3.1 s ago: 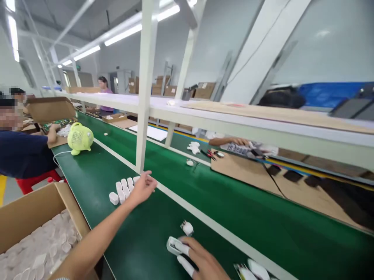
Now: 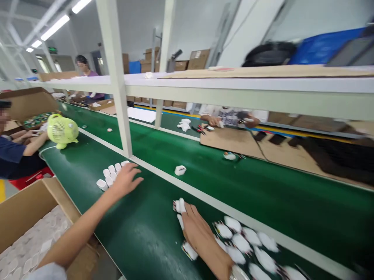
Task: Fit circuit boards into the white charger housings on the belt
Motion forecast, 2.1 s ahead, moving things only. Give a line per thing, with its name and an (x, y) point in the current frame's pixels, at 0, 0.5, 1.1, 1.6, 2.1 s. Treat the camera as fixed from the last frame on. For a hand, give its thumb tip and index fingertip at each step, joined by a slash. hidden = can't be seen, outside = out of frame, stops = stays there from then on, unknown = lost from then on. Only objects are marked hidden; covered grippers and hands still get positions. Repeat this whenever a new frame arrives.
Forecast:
white charger housing: (127, 181) (140, 186) (161, 208) (160, 211) (164, 220)
circuit board with white cap: (178, 206) (174, 204) (176, 204) (173, 214) (169, 221)
left hand: (141, 179)/(141, 174) (143, 190)/(139, 193) (164, 226)/(165, 201) (162, 230)/(167, 198) (166, 223)/(167, 215)
right hand: (187, 221)/(176, 208) (184, 219)/(177, 212) (179, 211)/(178, 206) (181, 223)/(175, 210) (177, 233)/(176, 215)

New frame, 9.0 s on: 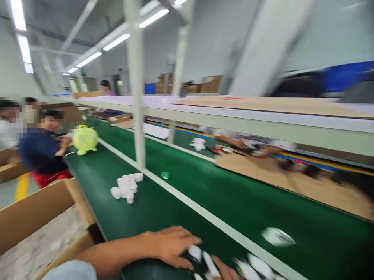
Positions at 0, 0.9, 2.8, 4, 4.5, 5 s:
white charger housing: (138, 177) (138, 177) hidden (176, 227) stops
circuit board with white cap: hidden (187, 244) (200, 248) (189, 248) (181, 238) hidden
left hand: (195, 278)/(200, 243) (150, 213)/(154, 207) unknown
right hand: outside (194, 259)/(187, 250) (210, 255)/(215, 258) (194, 257)/(187, 240) (187, 251)/(184, 226) (179, 250)/(175, 231)

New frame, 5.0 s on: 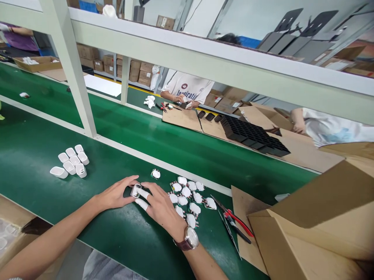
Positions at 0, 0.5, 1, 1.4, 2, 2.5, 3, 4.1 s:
white charger housing: (136, 191) (142, 187) (153, 142) (196, 156) stops
white charger housing: (81, 170) (81, 170) (81, 170) (81, 170) (82, 174) (141, 179) (140, 180) (139, 182)
circuit board with white cap: (156, 173) (156, 173) (146, 188) (143, 191) (142, 187) (148, 182) stops
left hand: (134, 197)/(139, 176) (135, 191)/(138, 191) (143, 149)/(144, 149) (136, 151)/(137, 141) (88, 177)/(85, 176) (141, 183)/(142, 179) (139, 186)/(142, 168) (139, 187)/(143, 171)
right hand: (139, 199)/(135, 186) (160, 179)/(157, 171) (150, 190)/(151, 185) (149, 195)/(148, 193) (148, 191)/(147, 191) (154, 192)/(149, 184) (151, 188)/(148, 179) (152, 189)/(145, 185)

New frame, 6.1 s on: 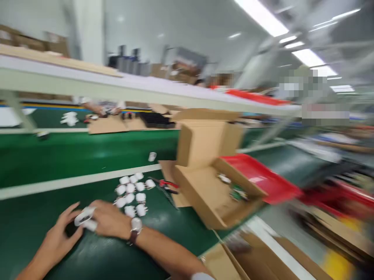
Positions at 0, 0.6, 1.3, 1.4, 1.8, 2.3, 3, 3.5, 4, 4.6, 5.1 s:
white charger housing: (84, 217) (57, 226) (58, 234) (59, 231) (70, 195) (82, 173) stops
white charger housing: outside outside outside outside outside outside outside outside (68, 223) (63, 237) (60, 239)
circuit board with white cap: hidden (106, 226) (106, 226) (106, 226) (108, 222) (108, 223) (85, 220) (82, 219) (80, 218) (64, 233) (64, 236)
left hand: (94, 212)/(91, 193) (75, 232)/(73, 209) (84, 226)/(84, 226) (84, 228)/(85, 227) (71, 192)/(69, 194) (72, 177)/(66, 165) (67, 233)/(69, 205) outside (73, 234)/(69, 209) (81, 240)/(76, 223) (82, 236)/(77, 221)
right hand: (79, 231)/(80, 223) (83, 226)/(71, 224) unknown

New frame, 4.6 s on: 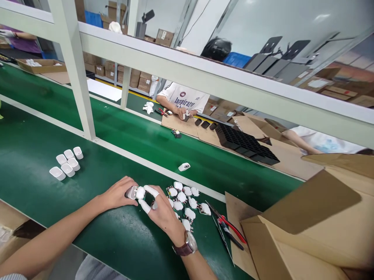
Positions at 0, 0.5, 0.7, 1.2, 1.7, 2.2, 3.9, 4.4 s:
white charger housing: (132, 192) (133, 193) (133, 193) (135, 193) (135, 194) (136, 193) (158, 155) (158, 155)
left hand: (138, 204)/(138, 189) (140, 201)/(140, 188) (141, 202)/(140, 189) (138, 201)/(141, 192) (140, 201)/(144, 191) (139, 203)/(144, 189) (88, 168)/(86, 155) (98, 156)/(93, 161)
right hand: (145, 198)/(144, 186) (143, 201)/(138, 192) (143, 201)/(136, 194) (136, 204)/(134, 195) (136, 201)/(132, 194) (138, 199)/(135, 191) unknown

